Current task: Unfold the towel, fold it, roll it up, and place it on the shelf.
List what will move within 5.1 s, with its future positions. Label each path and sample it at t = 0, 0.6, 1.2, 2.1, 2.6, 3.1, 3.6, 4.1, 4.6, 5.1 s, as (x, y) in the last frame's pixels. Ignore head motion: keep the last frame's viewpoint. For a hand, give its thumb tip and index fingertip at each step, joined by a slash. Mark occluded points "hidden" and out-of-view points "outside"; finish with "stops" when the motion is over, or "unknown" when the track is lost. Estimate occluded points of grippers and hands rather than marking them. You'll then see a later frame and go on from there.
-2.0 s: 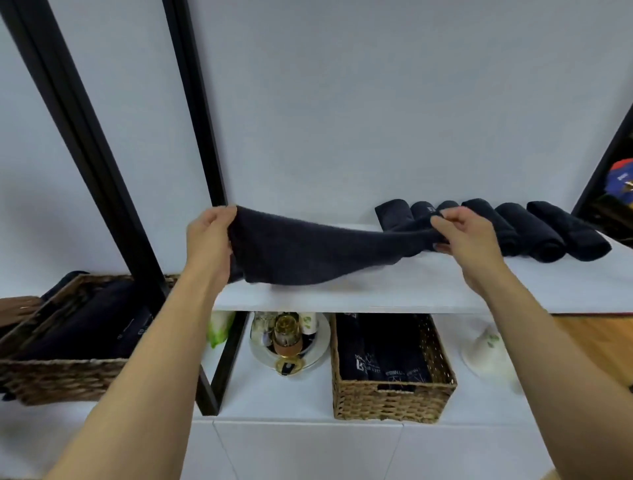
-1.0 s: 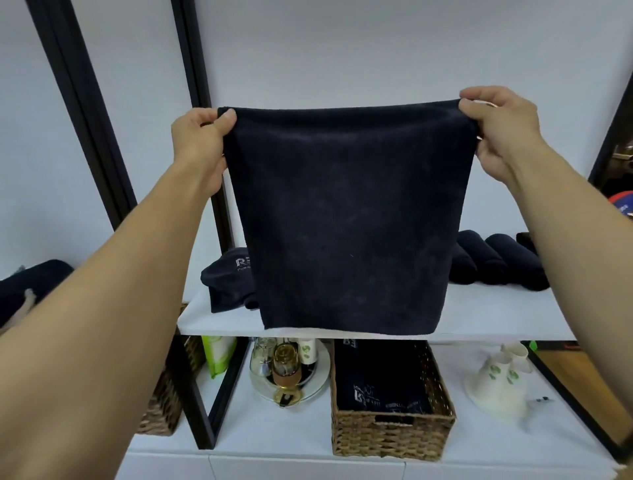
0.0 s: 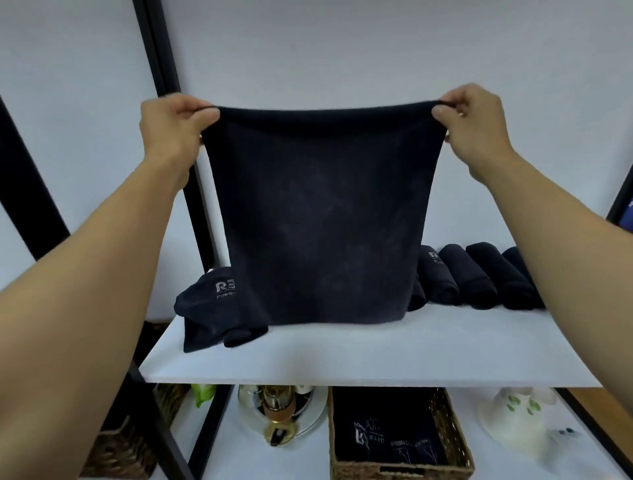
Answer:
dark navy towel: (324, 213) (327, 340) (329, 318) (329, 342) (334, 337) (339, 352) (342, 350) (340, 338) (339, 345) (336, 344)
left hand: (216, 113)/(215, 109) (223, 326)/(229, 321) (265, 287)/(263, 283) (274, 329)/(267, 323) (292, 284)/(292, 266) (332, 443)/(326, 390) (313, 395)/(315, 388) (335, 371)/(333, 374) (306, 358)/(308, 353) (303, 361)/(310, 359)
right hand: (436, 108)/(437, 104) (425, 313)/(425, 312) (387, 272)/(387, 270) (342, 361)/(348, 366) (360, 335)/(381, 336) (372, 369)/(376, 337) (401, 380)/(388, 378) (344, 386)/(346, 342) (380, 367)/(377, 348) (366, 413)/(368, 378)

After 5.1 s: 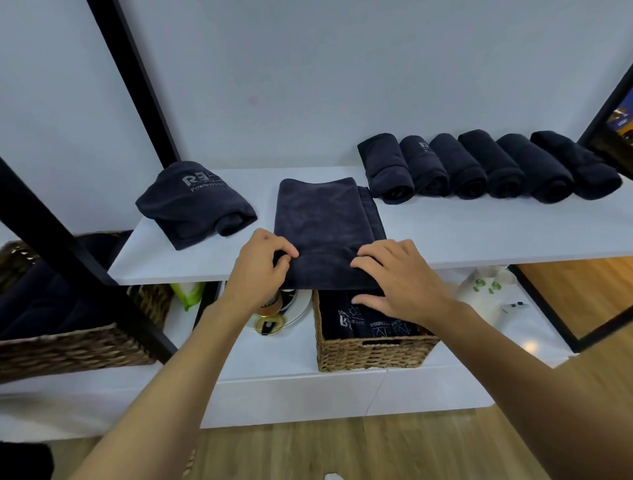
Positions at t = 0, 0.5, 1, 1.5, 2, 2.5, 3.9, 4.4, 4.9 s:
dark navy towel: (324, 235) (325, 224) (321, 218) (323, 212) (320, 206) (318, 190) (347, 153) (354, 170) (354, 170)
dark navy towel with white logo: (195, 204) (195, 204) (195, 204) (195, 204) (195, 204) (195, 204) (195, 204) (177, 192) (228, 144)
left hand: (290, 252)/(297, 250) (289, 233)/(291, 233) (301, 244)/(289, 229) (293, 196)/(291, 203) (296, 224)/(292, 192) (300, 164)/(284, 173) (322, 180)/(325, 180) (189, 222)/(188, 207) (177, 32)/(192, 47)
right hand: (356, 295)/(357, 265) (360, 232)/(351, 231) (350, 251)/(349, 225) (354, 204)/(353, 201) (346, 217)/(343, 196) (335, 208)/(346, 184) (332, 173)/(326, 161) (222, 210)/(208, 193) (229, 66)/(221, 71)

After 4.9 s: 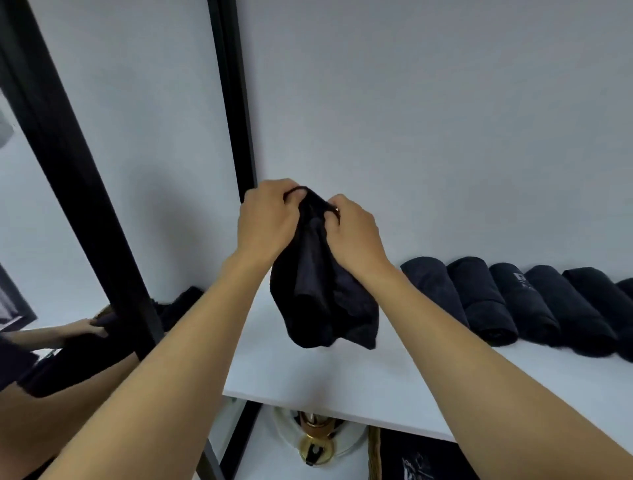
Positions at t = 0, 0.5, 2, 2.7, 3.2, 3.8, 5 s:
dark navy towel with white logo: (318, 272) (351, 246) (362, 14) (336, 288) (336, 333) (321, 351) (343, 262)
left hand: (297, 186)/(305, 194) (293, 107)/(298, 115) outside (253, 178)/(254, 174) (280, 324)/(270, 302) (223, 359)/(219, 367) (114, 80)/(117, 67)
right hand: (333, 209)/(324, 210) (465, 171)/(441, 162) outside (452, 201)/(447, 200) (381, 342)/(385, 319) (428, 378)/(428, 376) (578, 56)/(577, 27)

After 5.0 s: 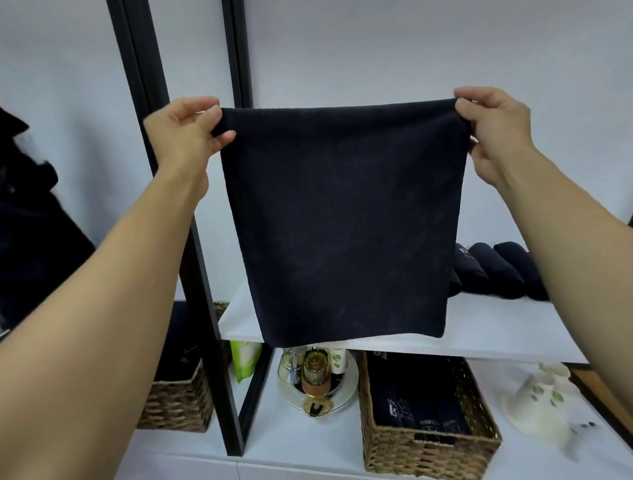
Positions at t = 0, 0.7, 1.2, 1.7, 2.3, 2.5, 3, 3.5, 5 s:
dark navy towel with white logo: (344, 220) (328, 183) (334, 221) (330, 298) (327, 307) (323, 304) (326, 256) (334, 219) (313, 294)
left hand: (219, 113)/(220, 106) (239, 106)/(250, 91) (239, 163)/(246, 166) (258, 254)/(263, 252) (294, 300)/(286, 288) (297, 335)/(285, 310) (256, 223)/(261, 218) (260, 192)/(265, 185) (297, 283)/(301, 280)
right hand: (456, 105)/(454, 92) (417, 106)/(414, 101) (432, 179)/(430, 177) (405, 257)/(399, 255) (358, 296)/(357, 286) (357, 323)/(355, 307) (394, 225)/(389, 220) (393, 189)/(391, 186) (270, 342)/(269, 330)

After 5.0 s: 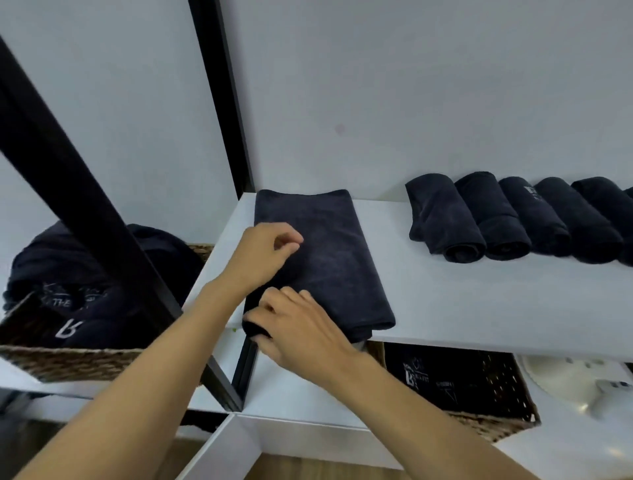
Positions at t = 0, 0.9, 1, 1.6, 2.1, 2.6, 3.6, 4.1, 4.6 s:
dark navy towel with white logo: (318, 262) (306, 268) (307, 265) (309, 261) (314, 255) (311, 250) (329, 246) (322, 236) (322, 229)
left hand: (295, 245)/(301, 240) (267, 289)/(273, 303) (269, 288)/(274, 293) (279, 289)/(276, 288) (271, 283)/(280, 277) (274, 265)/(274, 269) (308, 268)/(291, 249) (306, 228)/(299, 238) (287, 197)/(276, 213)
right hand: (258, 337)/(255, 319) (347, 291)/(345, 285) (347, 294)/(343, 276) (334, 304)/(321, 288) (338, 271)/(331, 273) (341, 279)/(320, 260) (339, 259)/(340, 251) (338, 241)/(339, 233) (327, 246)/(331, 221)

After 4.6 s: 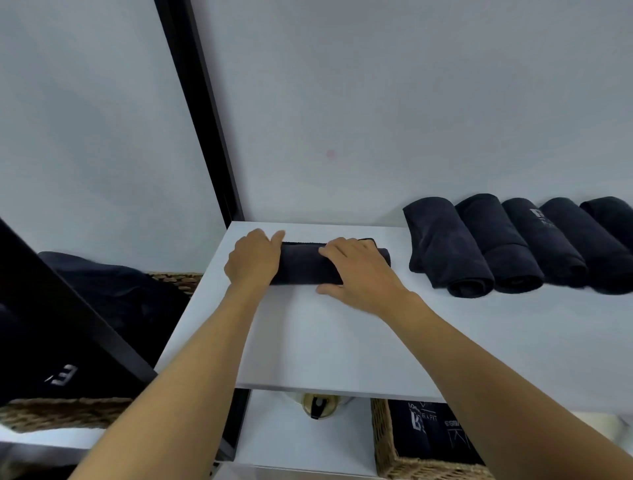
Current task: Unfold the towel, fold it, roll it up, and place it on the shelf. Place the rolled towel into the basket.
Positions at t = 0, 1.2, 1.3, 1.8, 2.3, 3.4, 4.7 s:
dark navy towel: (448, 246) (448, 246) (448, 246) (455, 232) (463, 230) (488, 231) (488, 230)
dark navy towel with white logo: (315, 262) (386, 247) (386, 247) (394, 242) (405, 243) (431, 242) (435, 222)
left hand: (276, 229)/(265, 246) (405, 233)/(388, 235) (405, 233)/(388, 236) (425, 238)/(409, 231) (436, 237)/(429, 238) (465, 239)/(446, 231) (448, 447)/(444, 432)
right hand: (320, 283)/(324, 255) (420, 240)/(415, 242) (419, 243)/(412, 240) (442, 259)/(424, 240) (455, 254)/(435, 235) (494, 254)/(471, 241) (493, 459)/(483, 444)

